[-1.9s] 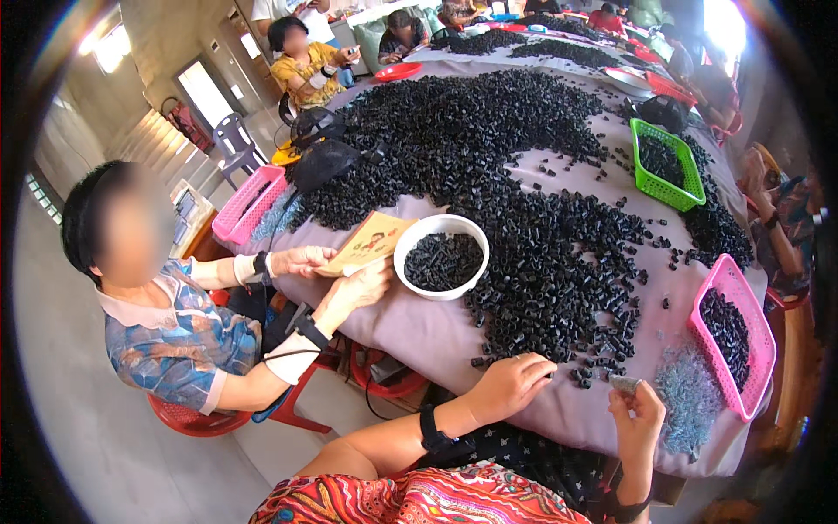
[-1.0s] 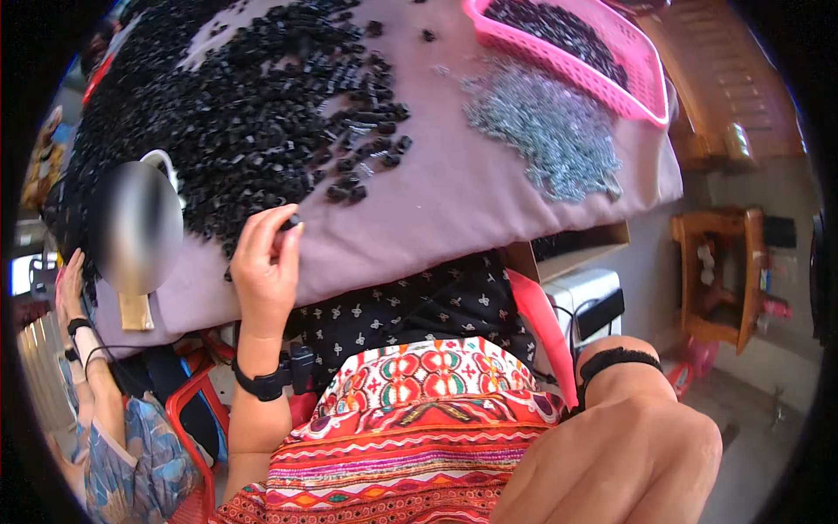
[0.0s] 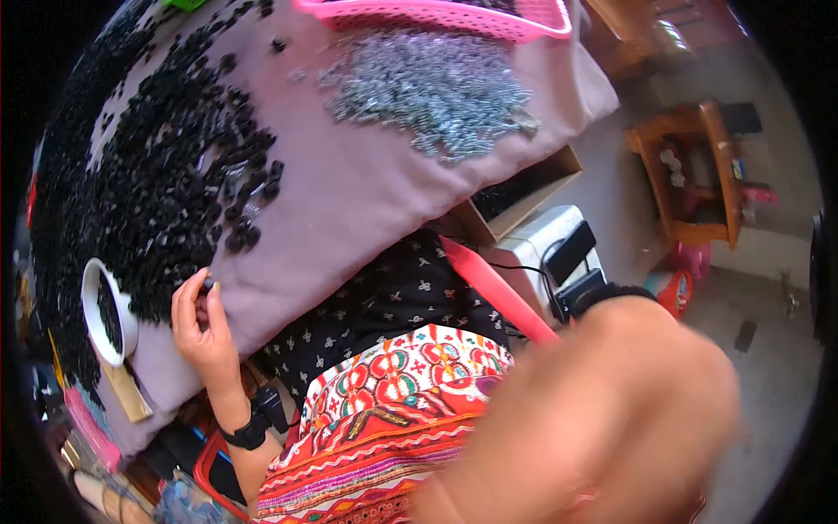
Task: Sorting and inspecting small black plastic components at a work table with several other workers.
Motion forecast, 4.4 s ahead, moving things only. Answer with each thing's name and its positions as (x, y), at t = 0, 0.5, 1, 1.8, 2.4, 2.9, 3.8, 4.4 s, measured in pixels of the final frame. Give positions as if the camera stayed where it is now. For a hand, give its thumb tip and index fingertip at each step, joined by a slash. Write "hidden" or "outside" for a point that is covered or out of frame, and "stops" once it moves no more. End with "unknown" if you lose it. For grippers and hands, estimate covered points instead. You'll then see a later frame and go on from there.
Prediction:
small black plastic housing: (207, 286) (202, 284) (199, 289) (230, 296) (216, 257) (257, 277) (260, 277) (253, 283)
left hand: (212, 289)/(204, 270) (205, 290)/(198, 272) (202, 296)/(196, 277) (237, 301)/(221, 289) (221, 265)/(206, 251) (261, 287)/(249, 267) (268, 286)/(256, 271) (261, 291)/(251, 273)
right hand: (462, 517)/outside (590, 179)/(584, 163) (643, 211)/(647, 208) (311, 172)/(312, 164) (281, 190)/(270, 181) (267, 202)/(257, 200) (260, 186)/(252, 183) (273, 167)/(271, 158)

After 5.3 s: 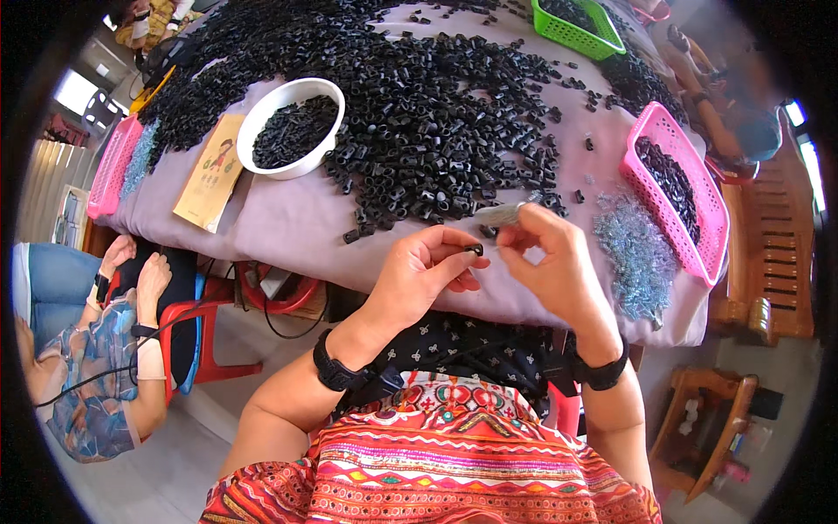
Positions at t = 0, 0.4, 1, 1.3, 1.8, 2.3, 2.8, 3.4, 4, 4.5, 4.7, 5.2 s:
small black plastic housing: (475, 249) (482, 285) (474, 272) (472, 266) (478, 271) (478, 274) (483, 248) hidden hidden hidden hidden hidden
small black plastic housing: hidden hidden hidden hidden hidden hidden hidden hidden hidden hidden (350, 237) (402, 253)
small black plastic insert: hidden hidden hidden hidden (492, 270) (491, 270) (487, 247) hidden hidden hidden hidden hidden
left hand: (469, 256)/(477, 243) (480, 296)/(490, 282) (473, 280)/(476, 276) (472, 273)/(474, 269) (479, 279)/(482, 269) (480, 282)/(483, 272) (481, 258)/(489, 255) (489, 262)/(494, 273) (490, 273)/(488, 288) (412, 250)/(418, 238) (356, 244)/(348, 224) (405, 261)/(399, 249)
right hand: (513, 243)/(517, 232) (489, 290)/(493, 264) (495, 218)/(493, 199) (493, 212)/(490, 196) (506, 272)/(512, 257) (504, 272)/(504, 256) (494, 267)/(502, 247) (477, 278)/(496, 263) (480, 290)/(496, 277) (596, 210)/(609, 213) (664, 178)/(673, 166) (570, 210)/(577, 179)

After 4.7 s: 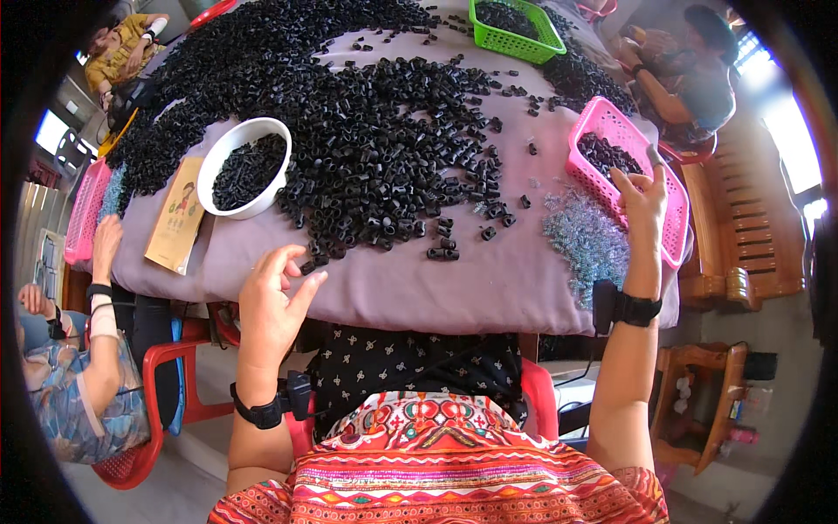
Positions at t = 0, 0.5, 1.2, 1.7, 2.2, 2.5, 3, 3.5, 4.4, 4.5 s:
small black plastic housing: (308, 267) (356, 278) (415, 244) (453, 275) (407, 268) (404, 267) (410, 271) (424, 279) (424, 287) (425, 287)
left hand: (314, 274)/(304, 255) (361, 285)/(354, 274) (418, 249)/(412, 234) (449, 283)/(455, 268) (408, 275)/(409, 259) (404, 273)/(406, 259) (413, 278)/(415, 259) (419, 273)/(422, 264) (425, 293)/(431, 289) (424, 293)/(431, 290)
right hand: (613, 168)/(621, 155) (521, 215)/(524, 184) (456, 217)/(459, 191) (498, 218)/(501, 205) (507, 240)/(508, 217) (490, 235)/(494, 226) (446, 274)/(438, 256) (446, 277)/(444, 254) (441, 287)/(435, 276) (442, 285)/(436, 274)

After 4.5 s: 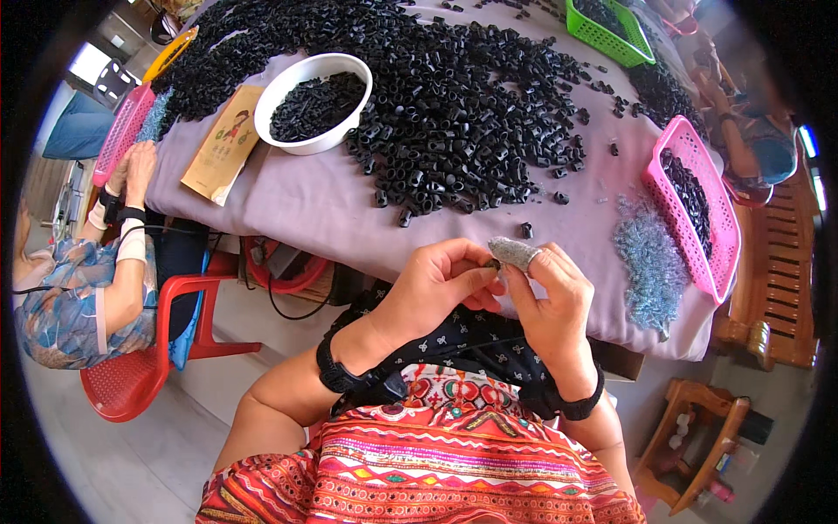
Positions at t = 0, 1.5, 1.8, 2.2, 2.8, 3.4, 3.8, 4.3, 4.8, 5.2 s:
small black plastic housing: (492, 265) (495, 253) (494, 248) (496, 245) stops
left hand: (492, 271)/(496, 269) (488, 252)/(494, 252) (487, 248)/(494, 250) (491, 247)/(495, 250) (485, 242)/(487, 244) (485, 242)/(488, 244) (484, 242)/(490, 241) (483, 246)/(489, 243) stops
right hand: (513, 267)/(510, 254) (507, 269)/(507, 234) (514, 268)/(511, 242) (551, 217)/(546, 192) (533, 187)/(536, 171) (544, 198)/(539, 178) (556, 189)/(552, 172) (524, 160)/(521, 144) (528, 164)/(523, 150) (514, 239)/(506, 202)

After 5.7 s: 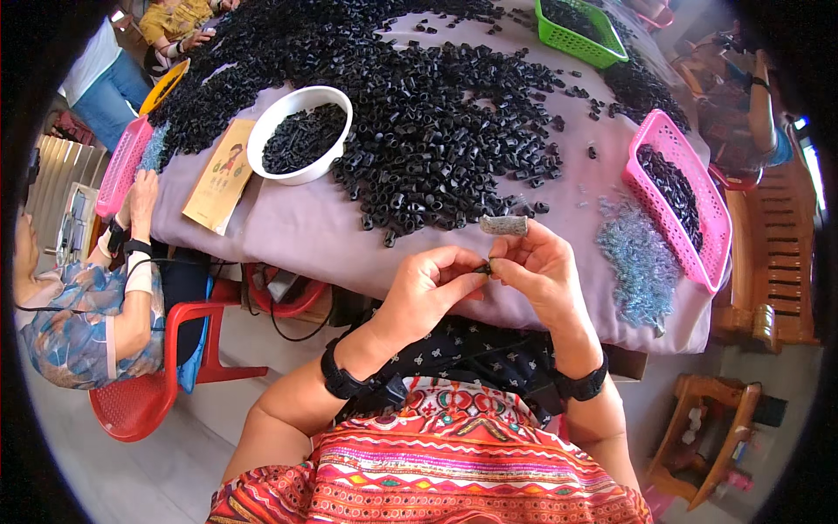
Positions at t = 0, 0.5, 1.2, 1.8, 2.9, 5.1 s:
small black plastic housing: (483, 269) (491, 260) (485, 246) (494, 254) hidden hidden
left hand: (480, 279)/(485, 267) (487, 267)/(494, 261) (478, 248)/(488, 245) (491, 254)/(499, 272) (497, 275)/(500, 258) (490, 257)/(493, 257)
right hand: (495, 264)/(491, 232) (505, 257)/(503, 247) (476, 269)/(486, 240) (488, 269)/(492, 246) (523, 202)/(519, 197) (505, 268)/(506, 269)

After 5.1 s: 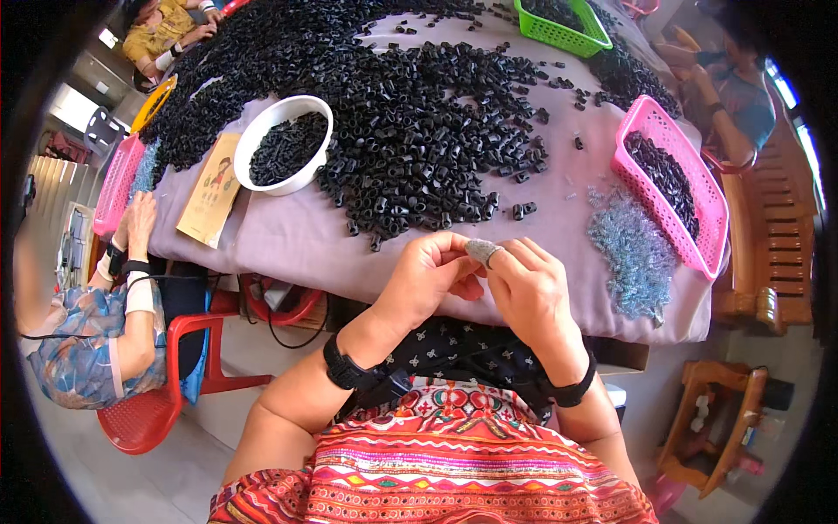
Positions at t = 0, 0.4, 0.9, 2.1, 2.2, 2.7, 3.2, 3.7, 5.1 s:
right hand: (491, 265)/(492, 267) (541, 188)/(545, 183) (516, 207)/(519, 198) (495, 197)/(490, 181) (508, 199)/(504, 183) (482, 206)/(483, 193) (511, 188)/(517, 180) (481, 203)/(476, 187) (493, 249)/(501, 243)

